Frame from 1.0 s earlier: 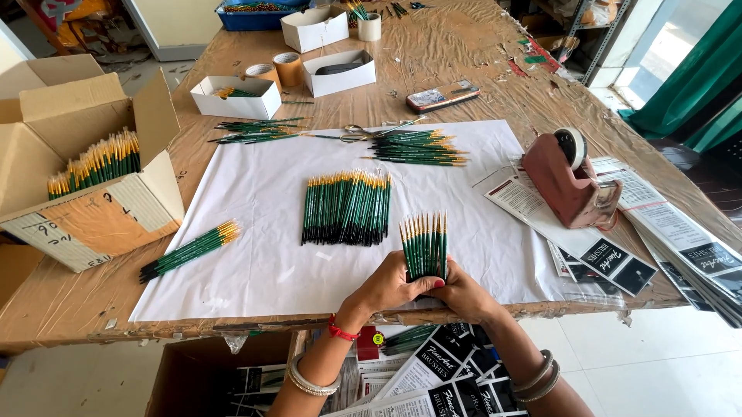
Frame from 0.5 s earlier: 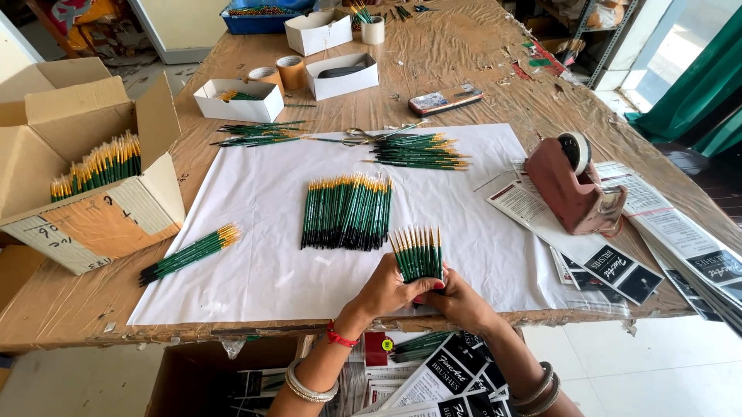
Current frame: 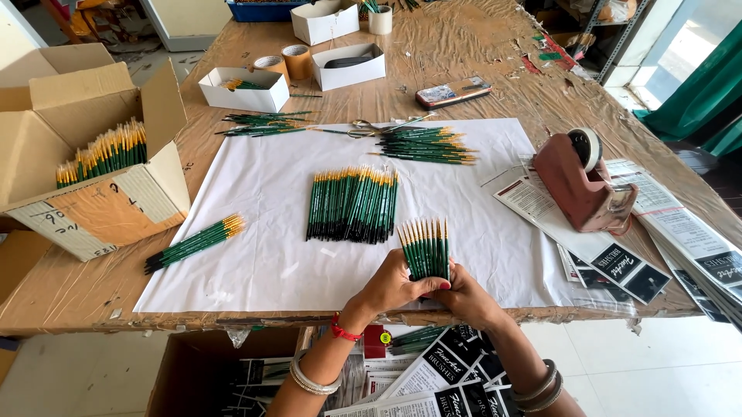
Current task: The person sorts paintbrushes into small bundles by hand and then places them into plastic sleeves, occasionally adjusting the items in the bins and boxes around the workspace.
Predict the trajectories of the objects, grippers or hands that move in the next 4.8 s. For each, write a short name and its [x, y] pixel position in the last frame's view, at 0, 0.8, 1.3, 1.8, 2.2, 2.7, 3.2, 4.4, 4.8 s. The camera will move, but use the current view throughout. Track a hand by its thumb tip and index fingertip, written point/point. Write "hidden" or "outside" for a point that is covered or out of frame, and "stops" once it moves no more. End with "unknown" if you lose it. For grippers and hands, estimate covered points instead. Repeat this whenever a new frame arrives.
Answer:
bundle of green paintbrushes: [425, 256] [428, 256] [422, 252] [421, 251] [421, 252] [423, 254] [429, 248] [424, 242] [417, 238]
left hand: [445, 280]/[450, 268] [448, 285]/[455, 270] [442, 280]/[458, 267] [442, 282]/[455, 265] [443, 286]/[451, 265] [443, 283]/[450, 265] [421, 238]/[417, 232] [413, 219]/[421, 235] [423, 218]/[428, 232]
right hand: [423, 290]/[420, 278] [420, 293]/[417, 285] [422, 291]/[419, 289] [420, 291]/[413, 281] [421, 291]/[414, 284] [417, 292]/[412, 285] [417, 282]/[405, 275] [415, 275]/[402, 265] [417, 278]/[403, 265]

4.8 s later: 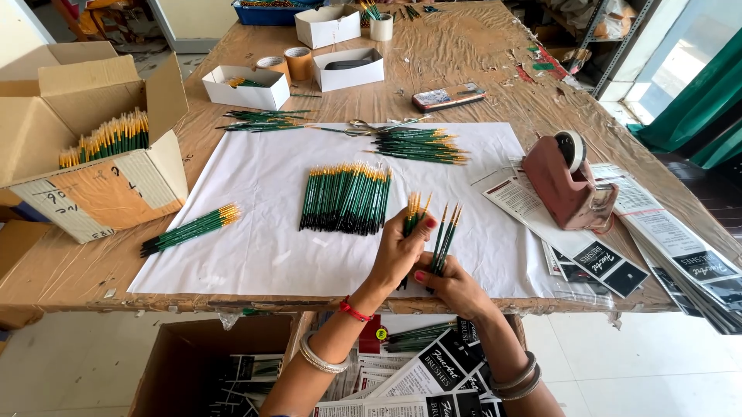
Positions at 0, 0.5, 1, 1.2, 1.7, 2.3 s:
bundle of green paintbrushes: [417, 236] [365, 245] [238, 232] [243, 234] [251, 236] [252, 236]
single green paintbrush: hidden [458, 247] [447, 242] [436, 235] hidden hidden
thick bunch of green paintbrushes: hidden hidden hidden hidden [395, 203] [464, 194]
left hand: [423, 217]/[428, 231] [386, 229]/[379, 241] [267, 229]/[247, 213] [267, 228]/[254, 213] [278, 226]/[260, 219] [271, 223]/[247, 223]
right hand: [416, 275]/[403, 263] [424, 271]/[407, 252] [417, 263]/[401, 257] [421, 237]/[410, 239] [383, 189]/[401, 191] [442, 202]/[440, 189]

